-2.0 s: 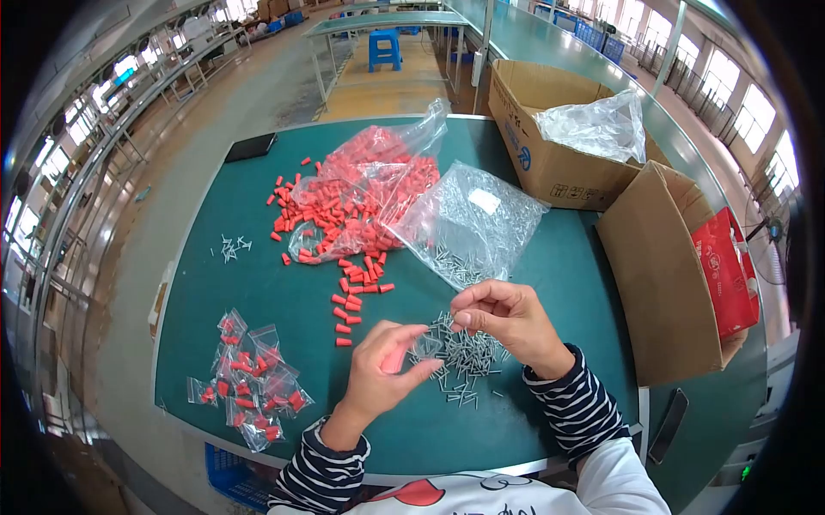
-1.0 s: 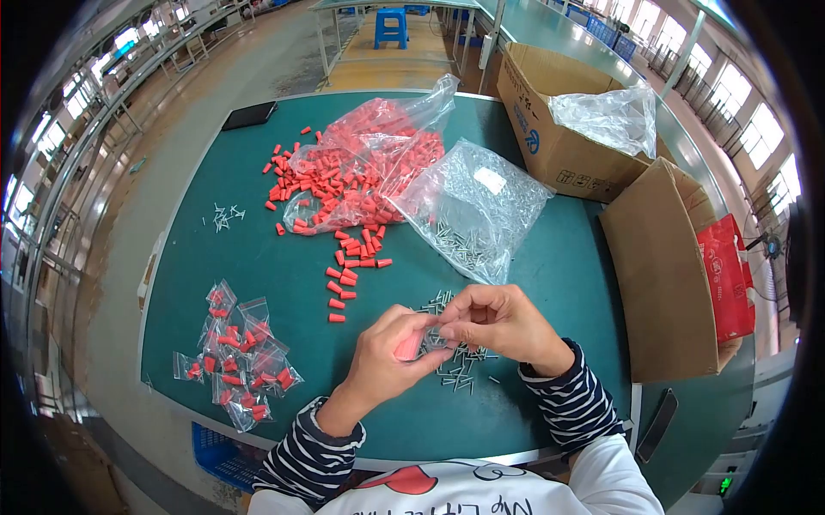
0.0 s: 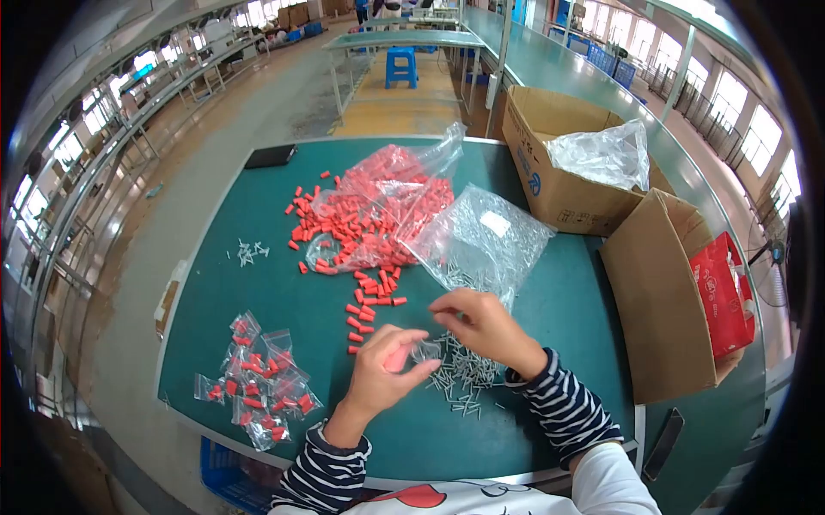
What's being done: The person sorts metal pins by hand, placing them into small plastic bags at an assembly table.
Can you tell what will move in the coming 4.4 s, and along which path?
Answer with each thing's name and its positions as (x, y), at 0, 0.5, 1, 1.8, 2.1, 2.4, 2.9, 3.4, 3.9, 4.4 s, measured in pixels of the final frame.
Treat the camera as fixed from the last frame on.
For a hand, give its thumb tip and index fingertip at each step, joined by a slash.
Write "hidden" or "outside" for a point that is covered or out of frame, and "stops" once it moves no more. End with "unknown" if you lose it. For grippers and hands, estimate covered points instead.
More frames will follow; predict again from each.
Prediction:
small clear zip bag: (425, 351) (435, 377) (424, 349) (420, 360) (423, 359) (431, 364) (437, 365) (444, 348) (444, 351) (447, 357)
stack of small zip bags with pink strips: (397, 359) (419, 375) (398, 354) (404, 359) (406, 359) (412, 364) (418, 368) (406, 372) (400, 371) (392, 369)
red plastic cap: hidden hidden (426, 317) (428, 340) (429, 348) hidden hidden hidden hidden hidden
left hand: (434, 364)/(423, 335) (448, 388)/(445, 360) (436, 360)/(420, 333) (433, 363)/(427, 337) (435, 365)/(428, 338) (439, 369)/(432, 342) (442, 372)/(441, 345) (431, 359)/(430, 348) stops
right hand: (439, 321)/(432, 307) (393, 310)/(380, 302) (431, 329)/(427, 313) (436, 365)/(430, 351) (441, 363)/(436, 347) (442, 364)/(440, 352) (457, 374)/(443, 367) (450, 364)/(449, 353) (455, 362)/(458, 350) (461, 357)/(458, 348)

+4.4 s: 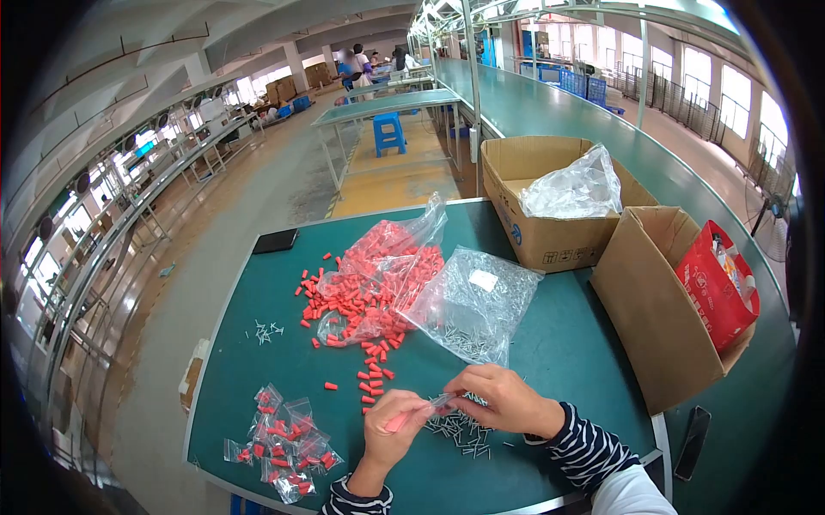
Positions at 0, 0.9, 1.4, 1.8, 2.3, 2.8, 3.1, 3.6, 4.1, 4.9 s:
small clear zip bag: (443, 406) (444, 413) (455, 388) (424, 397) (274, 415) hidden hidden hidden hidden hidden
red plastic cap: hidden hidden (461, 389) (421, 405) (274, 415) hidden hidden hidden hidden hidden
left hand: (431, 410)/(426, 402) (437, 416)/(432, 410) (416, 399)/(418, 382) (418, 393)/(429, 389) (419, 398)/(422, 395) (424, 402)/(429, 399) (421, 402)/(427, 399) (396, 390)/(406, 384) (430, 406)/(431, 396) (431, 411)/(427, 406)
right hand: (455, 404)/(451, 397) (455, 412)/(454, 409) (468, 383)/(466, 377) (442, 386)/(437, 381) (353, 427)/(335, 401) (429, 420)/(437, 410) (432, 414)/(434, 407) (446, 395)/(443, 390) (443, 399)/(437, 392) (444, 407)/(432, 389)

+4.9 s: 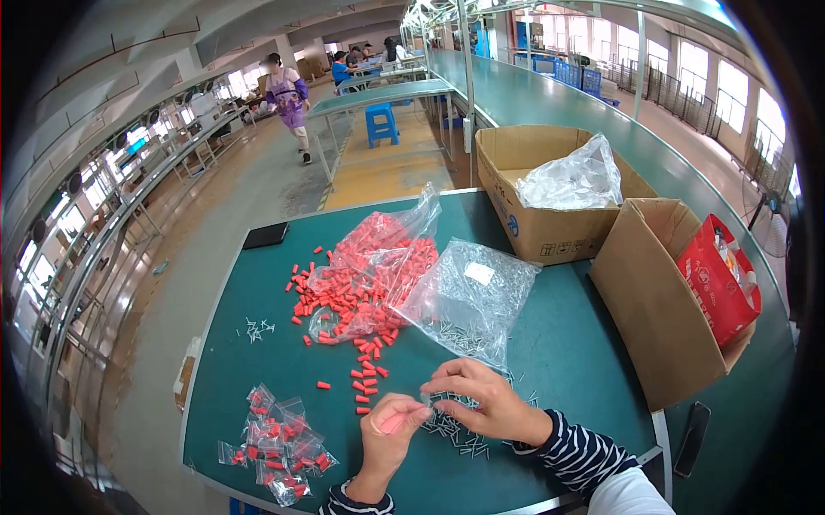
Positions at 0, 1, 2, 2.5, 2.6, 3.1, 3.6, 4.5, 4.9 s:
stack of small zip bags with pink strips: (391, 422) (396, 424) (402, 426) (402, 421) (406, 421) (393, 414) (402, 420) (413, 426) (409, 425)
small clear zip bag: (429, 403) (427, 395) (435, 394) (431, 386) (433, 387) (434, 400) (437, 391) (437, 402) (438, 399)
right hand: (441, 408)/(428, 390) (438, 414)/(443, 406) (439, 415)/(448, 408) (433, 414)/(442, 406) (435, 412)/(444, 406) (432, 419)/(438, 411) (440, 415)/(430, 405) (440, 414)/(437, 405) (457, 407)/(454, 401)

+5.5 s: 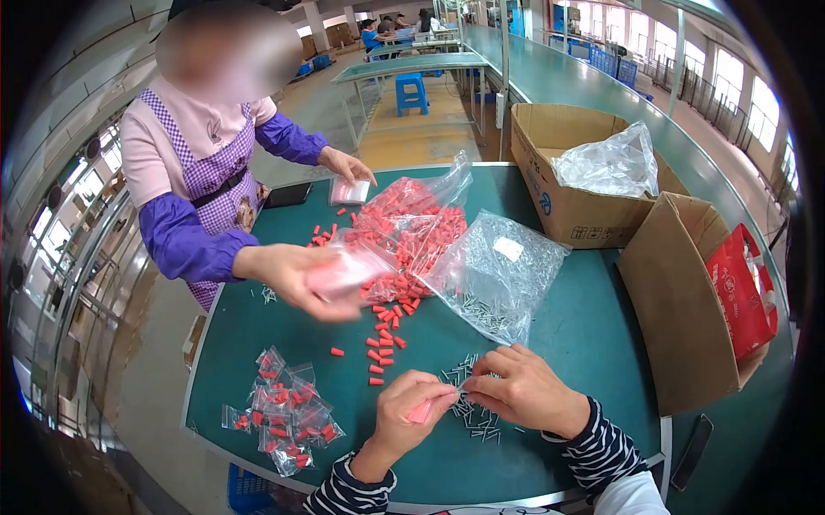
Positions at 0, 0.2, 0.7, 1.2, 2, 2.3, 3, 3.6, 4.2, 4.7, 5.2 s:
small clear zip bag: (462, 393) (456, 400) (465, 421) (456, 419) (443, 404) (447, 404) (451, 405) (448, 412) (453, 409) (454, 407) (437, 399)
pinch of metal pins: hidden hidden hidden hidden hidden (481, 383) (470, 383) (471, 384) (472, 384) (464, 393) hidden
left hand: (456, 398)/(450, 387) (463, 418)/(459, 390) (457, 450)/(469, 408) (462, 438)/(462, 410) (448, 420)/(439, 391) (453, 421)/(443, 393) (458, 422)/(448, 394) (457, 426)/(447, 399) (460, 425)/(449, 397) (461, 423)/(449, 396) (445, 414)/(432, 388)
right hand: (482, 400)/(467, 390) (482, 408)/(468, 400) (482, 428)/(456, 428) (487, 427)/(460, 417) (491, 393)/(490, 388) (490, 384)/(486, 378) (478, 393)/(470, 376) (485, 395)/(486, 390) (480, 386)/(474, 377) (477, 393)/(471, 382) (479, 382)/(471, 374)

